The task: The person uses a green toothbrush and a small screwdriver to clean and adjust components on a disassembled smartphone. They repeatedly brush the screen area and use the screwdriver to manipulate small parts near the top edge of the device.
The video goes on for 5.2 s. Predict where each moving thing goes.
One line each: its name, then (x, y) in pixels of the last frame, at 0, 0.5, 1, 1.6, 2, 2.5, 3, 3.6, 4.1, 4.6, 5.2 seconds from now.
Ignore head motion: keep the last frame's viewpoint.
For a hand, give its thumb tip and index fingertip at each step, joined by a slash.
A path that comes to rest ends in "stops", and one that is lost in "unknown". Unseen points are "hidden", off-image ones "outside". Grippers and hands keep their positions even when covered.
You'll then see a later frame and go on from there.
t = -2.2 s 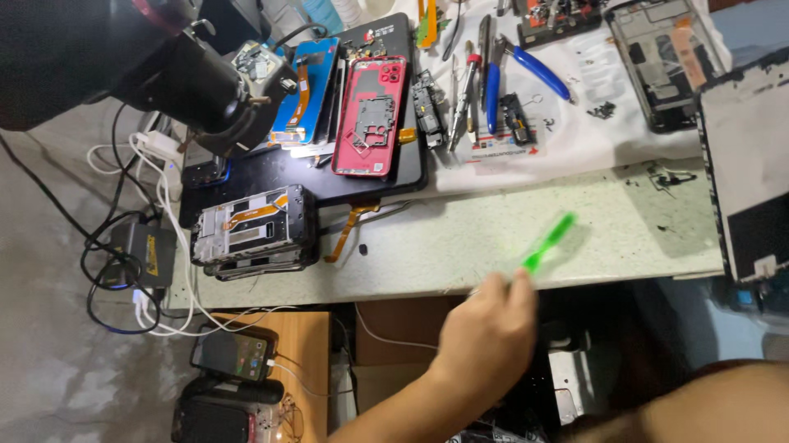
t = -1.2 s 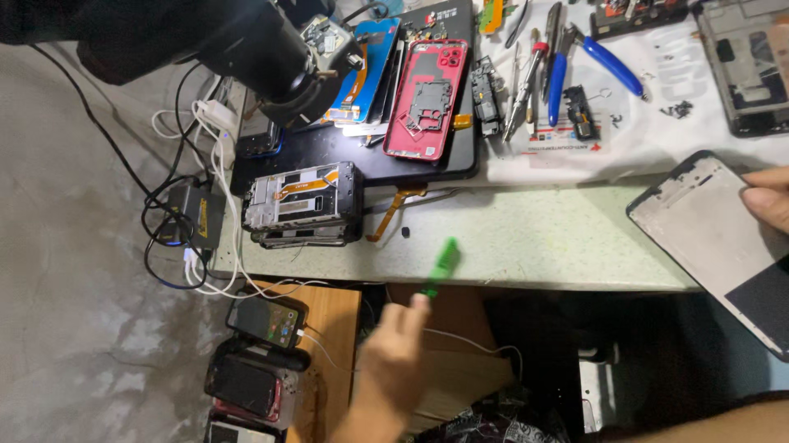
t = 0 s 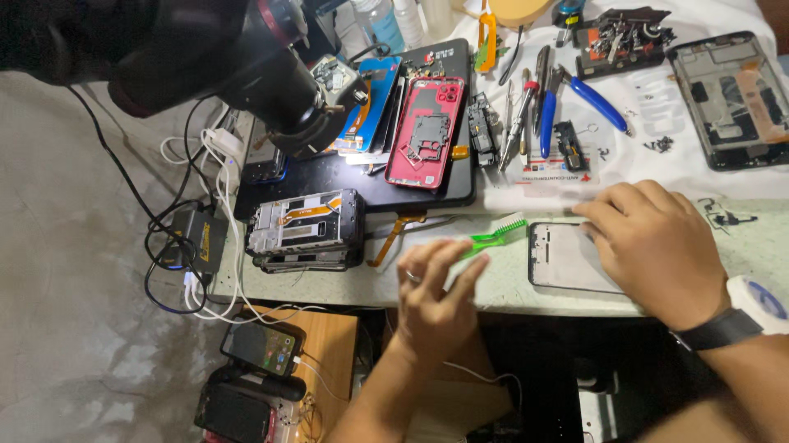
green toothbrush: (472, 245) (472, 224) stops
black and silver phone frame: (592, 258) (626, 253) (626, 253) (626, 253) (626, 253) (626, 253) (626, 253) (626, 253) (616, 260) stops
thin metal screwdriver tool: (419, 228) (419, 228) (419, 228) (419, 228) (419, 228) (422, 220) (426, 212) (442, 242) (488, 268) (492, 267) (494, 264)
left hand: (471, 273)/(488, 253) (648, 441)/(656, 406) (638, 344)/(669, 345) (591, 369)/(600, 364) (505, 318)/(515, 313) (420, 223)/(429, 205) (436, 213)/(431, 205) (449, 253)/(456, 237) (480, 284)/(502, 260) (483, 283)/(504, 260) (487, 281)/(504, 256)
right hand: (582, 233)/(581, 215) (587, 356)/(570, 350) (605, 392)/(594, 357) (592, 408)/(573, 375) (627, 391)/(609, 365) (506, 292)/(539, 296) (433, 314)/(442, 274) (521, 310)/(516, 272) (568, 299)/(554, 242) (566, 296)/(543, 245) (565, 298)/(539, 250)

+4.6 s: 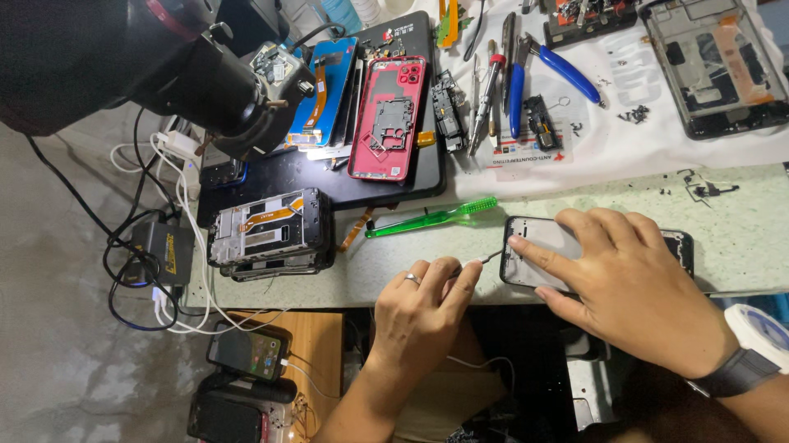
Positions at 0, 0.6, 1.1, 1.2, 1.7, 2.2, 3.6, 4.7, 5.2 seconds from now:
thin metal screwdriver tool: (462, 271) (463, 267) (465, 268) (465, 269) (464, 255) (464, 254) (473, 251) (465, 286) (466, 308)
left hand: (456, 285)/(476, 260) (460, 282)/(476, 256) (462, 284)/(479, 256) (463, 284)/(479, 257) (459, 271)/(478, 243) (461, 269)/(478, 240) (473, 261)/(488, 237) (462, 299)/(474, 274) (461, 322)/(473, 298)

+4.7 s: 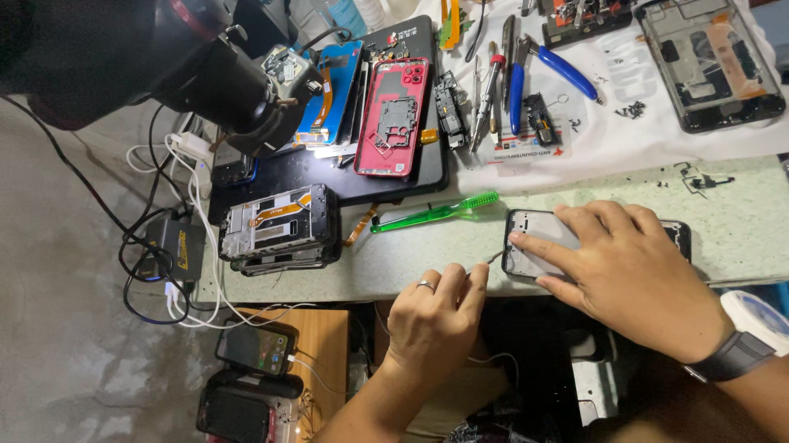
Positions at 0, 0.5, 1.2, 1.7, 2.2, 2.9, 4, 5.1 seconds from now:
black and silver phone frame: (595, 249) (598, 250) (599, 251) (599, 250) (601, 250) (592, 218) (578, 217) (569, 228)
thin metal screwdriver tool: (470, 274) (470, 297) (469, 280) (473, 253) (477, 241) (416, 233) (419, 234) (405, 240)
left hand: (467, 287)/(479, 263) (466, 309)/(477, 286) (470, 291)/(480, 268) (473, 271)/(484, 246) (474, 262)/(488, 239) (425, 233)/(425, 216) (429, 241)/(435, 221) (435, 244)/(438, 228)
right hand: (547, 284)/(519, 236) (549, 286)/(515, 239) (551, 287)/(519, 241) (549, 287)/(520, 240) (551, 285)/(516, 238) (571, 230)/(561, 198) (732, 108)/(729, 98) (587, 255)/(554, 202)

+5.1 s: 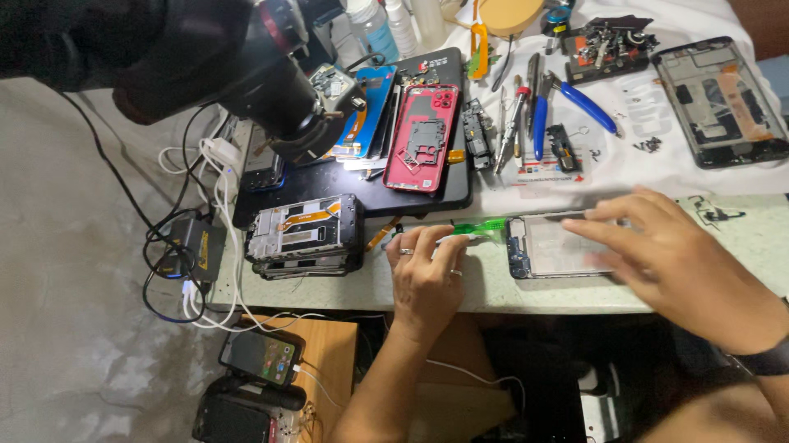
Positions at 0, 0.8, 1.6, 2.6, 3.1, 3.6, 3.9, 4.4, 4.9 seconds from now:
black and silver phone frame: (589, 244) (595, 275) stops
small black speaker module: (563, 149) (563, 149) (563, 149) (567, 137) (571, 140) (562, 191) (567, 217) (516, 278) (521, 278)
left hand: (457, 252)/(463, 237) (466, 253)/(459, 249) (638, 416)/(640, 401) (568, 175)/(565, 168) (539, 128)/(547, 116) (562, 199)/(558, 178) (511, 171)/(520, 167) (497, 250)/(498, 235) (513, 258)/(523, 244)
right hand: (605, 271)/(575, 219) (587, 267)/(584, 250) (632, 404)/(616, 380) (639, 260)/(650, 261) (636, 193)/(647, 162) (591, 214)/(585, 194) (587, 229)/(582, 220) (564, 288)/(556, 260) (557, 319)/(545, 280)

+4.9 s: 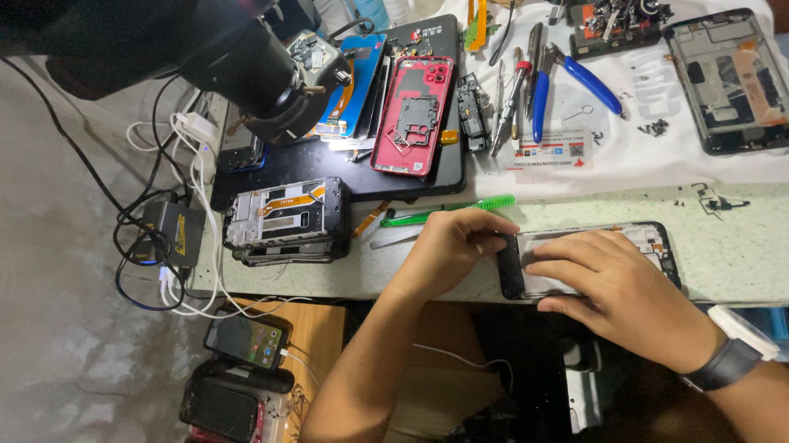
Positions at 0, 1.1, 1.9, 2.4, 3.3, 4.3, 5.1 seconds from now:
thin metal screwdriver tool: (403, 240) (403, 240) (403, 240) (403, 240) (403, 240) (403, 240) (421, 218)
left hand: (502, 246)/(512, 231) (516, 303)/(517, 242) (516, 295)/(505, 264) (515, 291)/(504, 268) (513, 289)/(501, 262) (517, 291)/(500, 264) (454, 243)/(468, 224)
right hand: (544, 310)/(534, 269) (544, 309)/(529, 274) (536, 301)/(518, 274) stops

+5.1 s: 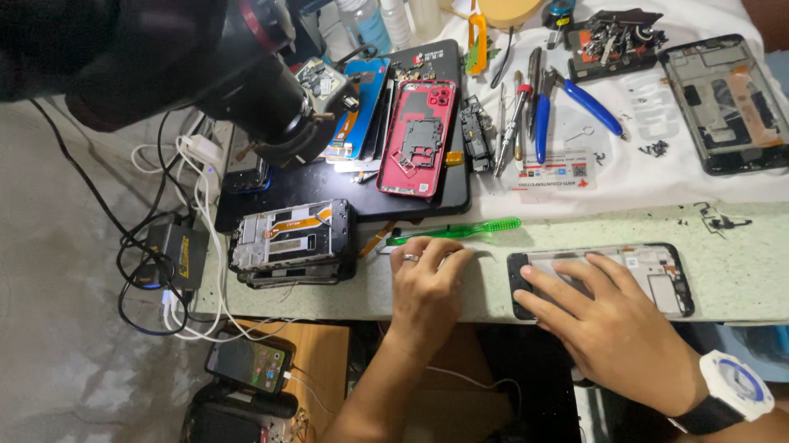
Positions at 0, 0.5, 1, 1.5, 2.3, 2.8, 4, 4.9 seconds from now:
black and silver phone frame: (599, 282) (604, 290) (577, 286) (577, 286) (577, 286) (577, 286) (584, 282) (567, 280)
small black speaker module: (519, 285) (522, 291) (503, 294) stops
left hand: (455, 269)/(469, 250) (447, 264)/(457, 252) (472, 266)/(457, 272) (474, 270)/(458, 278) (476, 270)/(458, 279) (475, 282)/(460, 289) (446, 260)/(450, 255) (453, 268)/(445, 271)
right hand: (552, 327)/(522, 293) (540, 332)/(527, 303) (433, 434)/(431, 410) (406, 405)/(406, 387) (406, 385)/(405, 375) (428, 376)/(425, 369) (604, 319)/(595, 262) (565, 121)/(558, 122)

